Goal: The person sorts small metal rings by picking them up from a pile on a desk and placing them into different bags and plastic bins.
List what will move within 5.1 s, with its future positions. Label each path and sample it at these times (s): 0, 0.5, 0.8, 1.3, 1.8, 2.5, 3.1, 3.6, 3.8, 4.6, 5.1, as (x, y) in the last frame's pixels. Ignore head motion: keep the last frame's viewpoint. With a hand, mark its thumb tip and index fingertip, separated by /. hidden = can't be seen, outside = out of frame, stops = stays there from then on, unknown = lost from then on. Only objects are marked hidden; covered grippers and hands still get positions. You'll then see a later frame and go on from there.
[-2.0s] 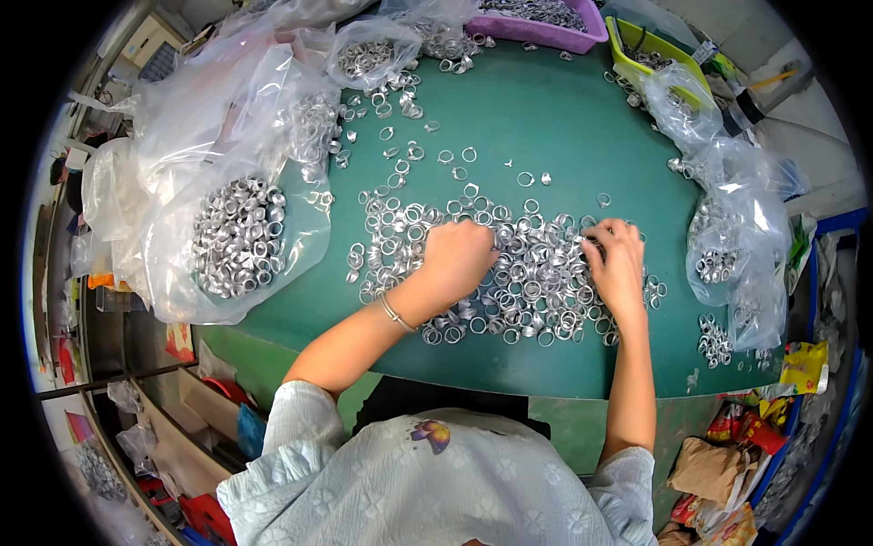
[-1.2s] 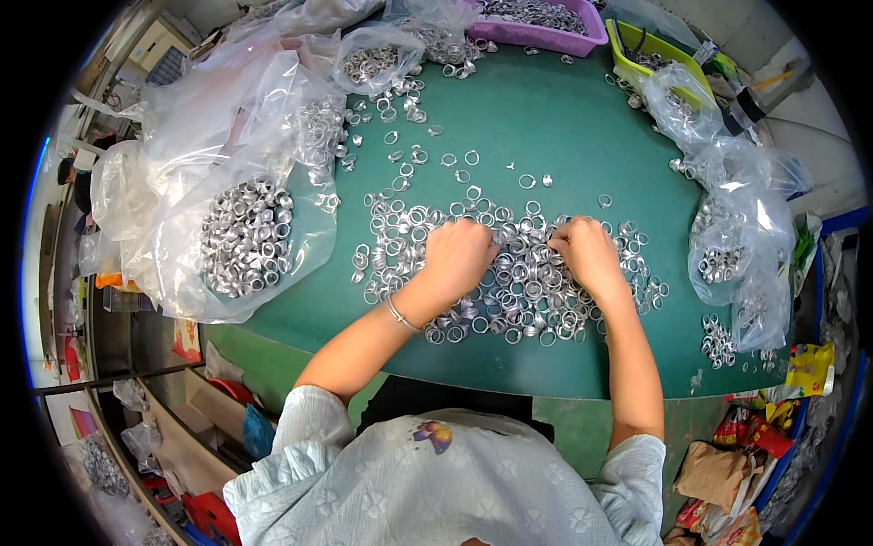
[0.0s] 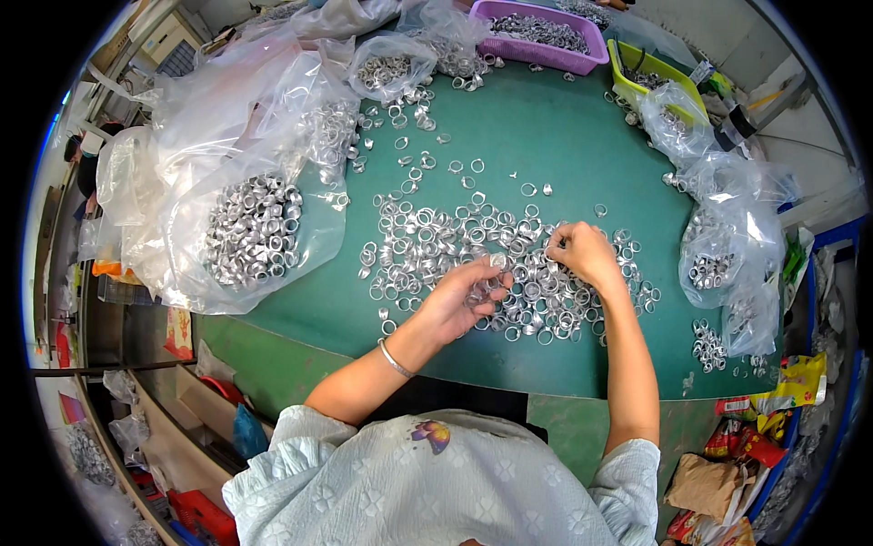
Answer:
handful of silver rings: (486, 284) (488, 293) (494, 294) (499, 289) (504, 292) (505, 285) (524, 319) (507, 332) (447, 355) hidden hidden
left hand: (494, 267)/(499, 265) (495, 270)/(504, 275) (498, 274)/(510, 278) (503, 268)/(520, 266) (505, 265)/(518, 266) (508, 267)/(523, 263) (534, 297)/(547, 306) (506, 305)/(536, 315) (455, 340)/(467, 335) (380, 323)/(385, 315) (379, 284)/(380, 278)
right hand: (553, 254)/(557, 248) (556, 237)/(556, 225) (558, 236)/(558, 234) (514, 283)/(512, 271) (540, 254)/(549, 249) (544, 218)/(549, 210) (538, 302)/(527, 287) (576, 303)/(566, 290) (528, 319)/(517, 319) (482, 298)/(476, 282) (458, 330)/(453, 314)

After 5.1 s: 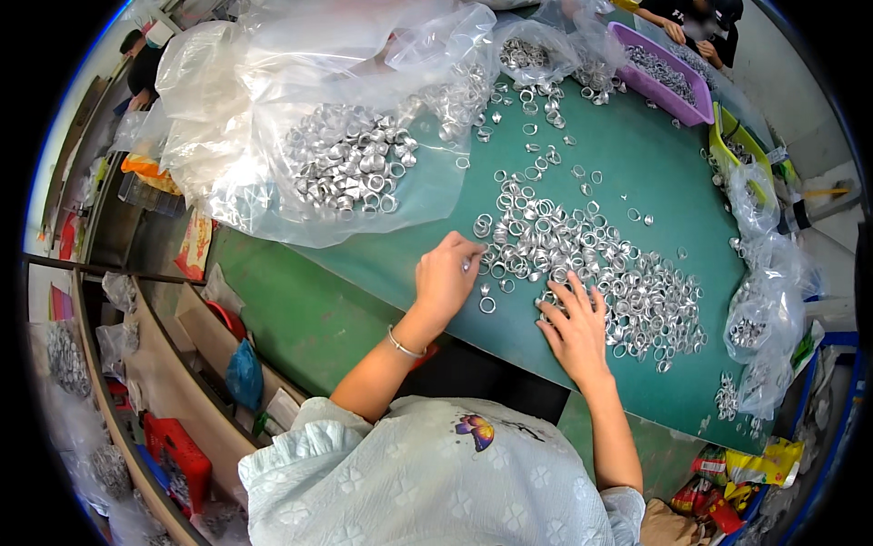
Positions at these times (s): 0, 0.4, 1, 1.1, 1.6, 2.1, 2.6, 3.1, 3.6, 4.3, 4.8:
handful of silver rings: (467, 265) (466, 293) (487, 302) (487, 302) (463, 304) (470, 299) (526, 305) (504, 332) (506, 331) (504, 324) (519, 335)
small cluster of silver rings: (735, 244) (735, 244) (735, 244) (735, 244) (735, 244) (735, 244) (735, 244) (730, 247) (697, 263) (710, 333) (709, 328)
left hand: (478, 258)/(481, 251) (482, 285)/(483, 270) (499, 297)/(505, 282) (500, 298)/(505, 282) (481, 298)/(486, 288) (489, 293)/(497, 284) (543, 299)/(552, 287) (518, 322)/(527, 314) (521, 321)/(528, 314) (521, 314)/(529, 308) (535, 319)/(541, 314)
right hand: (542, 324)/(543, 307) (559, 295)/(564, 280) (527, 280)/(534, 268) (524, 280)/(529, 268) (650, 312)/(657, 305) (776, 272)/(778, 266) (659, 312)/(675, 291) (724, 232)/(743, 261) (689, 266)/(693, 253) (713, 317)/(710, 308) (722, 322)/(714, 316)

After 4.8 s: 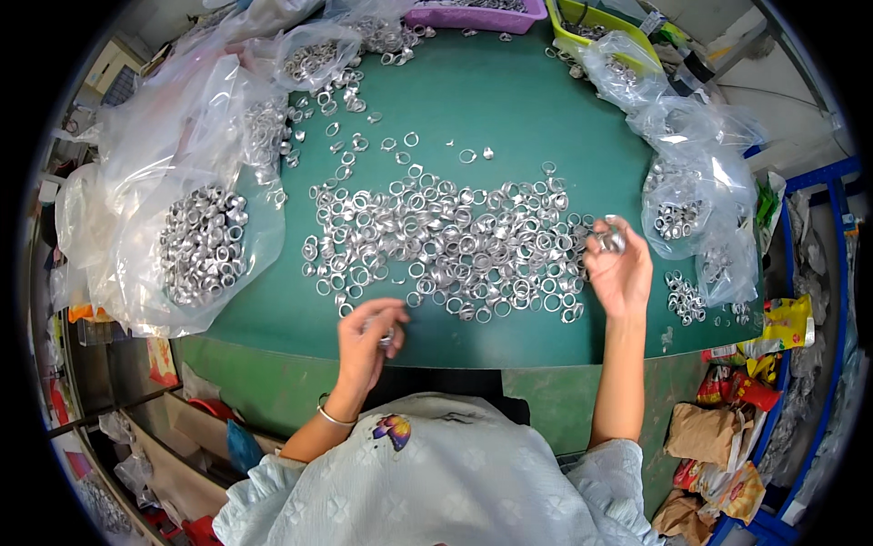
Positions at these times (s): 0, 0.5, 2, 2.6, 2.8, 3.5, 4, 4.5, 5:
handful of silver rings: (385, 336) (461, 339) hidden hidden hidden hidden hidden hidden hidden
few silver rings: hidden hidden hidden hidden (578, 253) (579, 252) (561, 273) (544, 299) (661, 256)
left hand: (393, 314)/(400, 305) (460, 303)/(491, 299) (225, 245)/(214, 231) (450, 260)/(465, 236) (420, 272)/(436, 250) (483, 239)/(490, 235) (491, 262)/(492, 259) (487, 293)/(489, 288) (479, 299)/(486, 295)
right hand: (629, 225)/(614, 222) (471, 342)/(467, 329) (506, 246)/(511, 229) (538, 247)/(542, 243) (563, 251)/(565, 244) (591, 251)/(583, 238) (543, 285)/(546, 257) (531, 309)/(532, 292) (668, 240)/(662, 228)

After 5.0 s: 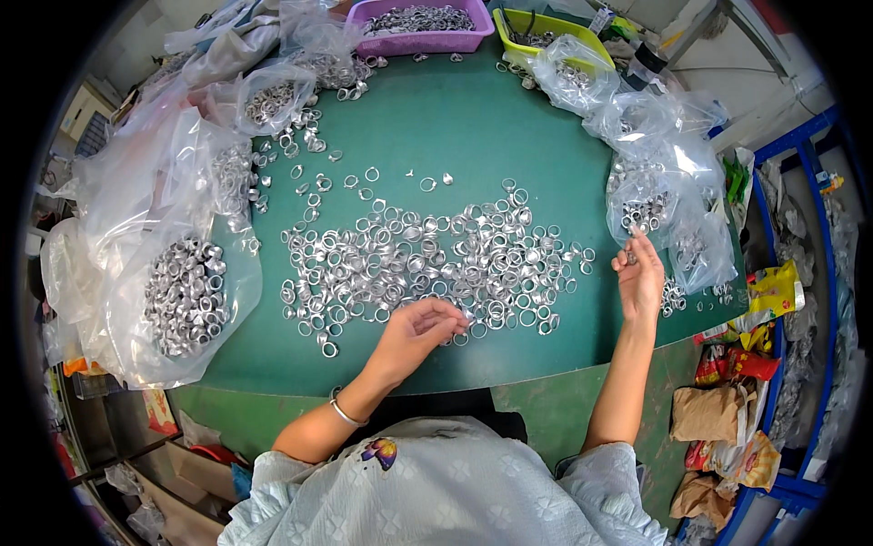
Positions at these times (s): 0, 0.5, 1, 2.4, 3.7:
left hand: (454, 324)/(461, 319) (459, 327)/(466, 322) (457, 326)/(464, 317) (397, 301)/(395, 276) (352, 301)/(358, 286)
right hand: (636, 238)/(630, 227) (632, 206)/(646, 204) (611, 230)/(620, 230) (449, 277)/(443, 253) (491, 296)/(525, 256)

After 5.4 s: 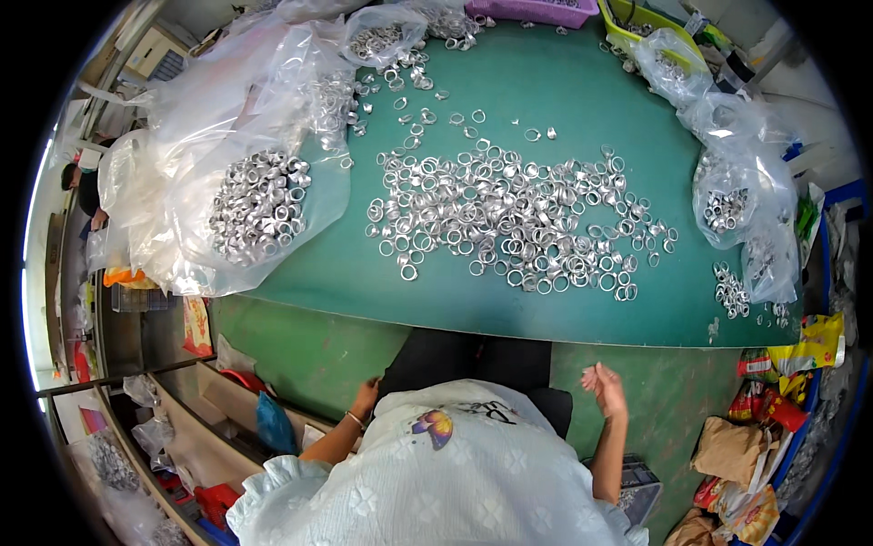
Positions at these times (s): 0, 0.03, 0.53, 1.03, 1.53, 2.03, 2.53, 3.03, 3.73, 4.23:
batch of loose silver rings: (402, 75) (402, 75) (402, 75) (402, 75) (402, 75) (402, 75) (404, 75) (427, 99) (501, 168) (501, 180)
left hand: (382, 378)/(382, 375) (387, 381)/(387, 380) (380, 390)/(380, 394) (410, 378)/(411, 383) (385, 299)/(398, 311) (387, 98)/(369, 84) (403, 69)/(386, 61) (429, 111)/(419, 88) (487, 181)/(498, 162) (451, 179)/(457, 156)
right hand: (591, 376)/(581, 382) (589, 374)/(580, 380) (550, 391)/(544, 396) (563, 358)/(560, 364) (592, 374)/(593, 357) (470, 108)/(466, 94) (404, 67)/(412, 55) (428, 101)/(423, 84) (515, 176)/(501, 157) (561, 172)/(551, 163)

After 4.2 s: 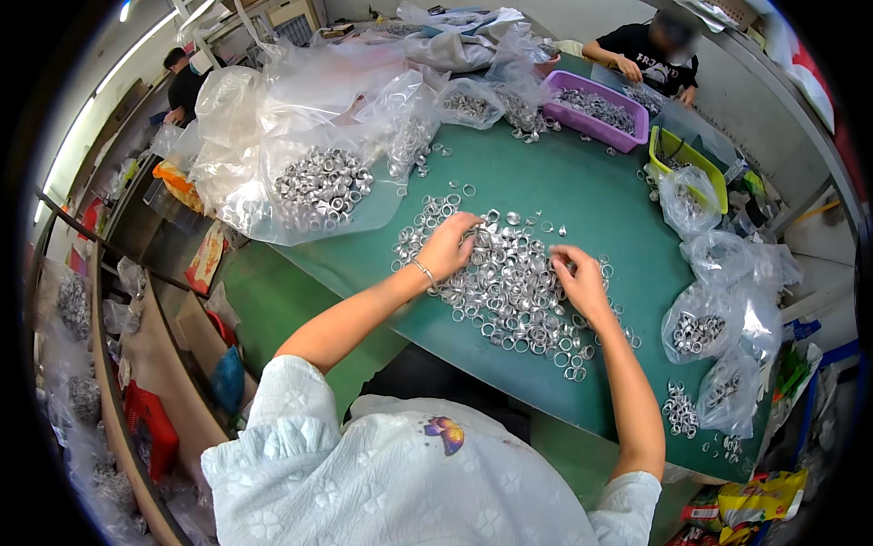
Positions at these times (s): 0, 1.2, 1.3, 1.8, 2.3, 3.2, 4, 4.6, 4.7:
few wide silver rings: hidden (568, 268) (577, 281) (567, 270) (556, 260) (504, 224) hidden hidden hidden
few wide silver rings: hidden hidden hidden hidden (449, 231) (433, 242) (443, 233) (450, 226) hidden
left hand: (471, 237)/(482, 222) (509, 281)/(511, 269) (510, 275)/(507, 268) (494, 235)/(492, 225) (461, 214)/(459, 225) (443, 224)/(458, 224) (482, 254)/(476, 249) (470, 225)/(462, 225) (477, 236)/(472, 224)
right hand: (556, 262)/(552, 253) (567, 261)/(564, 260) (587, 257)/(575, 256) (513, 250)/(519, 239) (551, 232)/(537, 234) (505, 221)/(504, 215) (491, 250)/(504, 249) (502, 246)/(505, 245) (506, 246)/(507, 245)

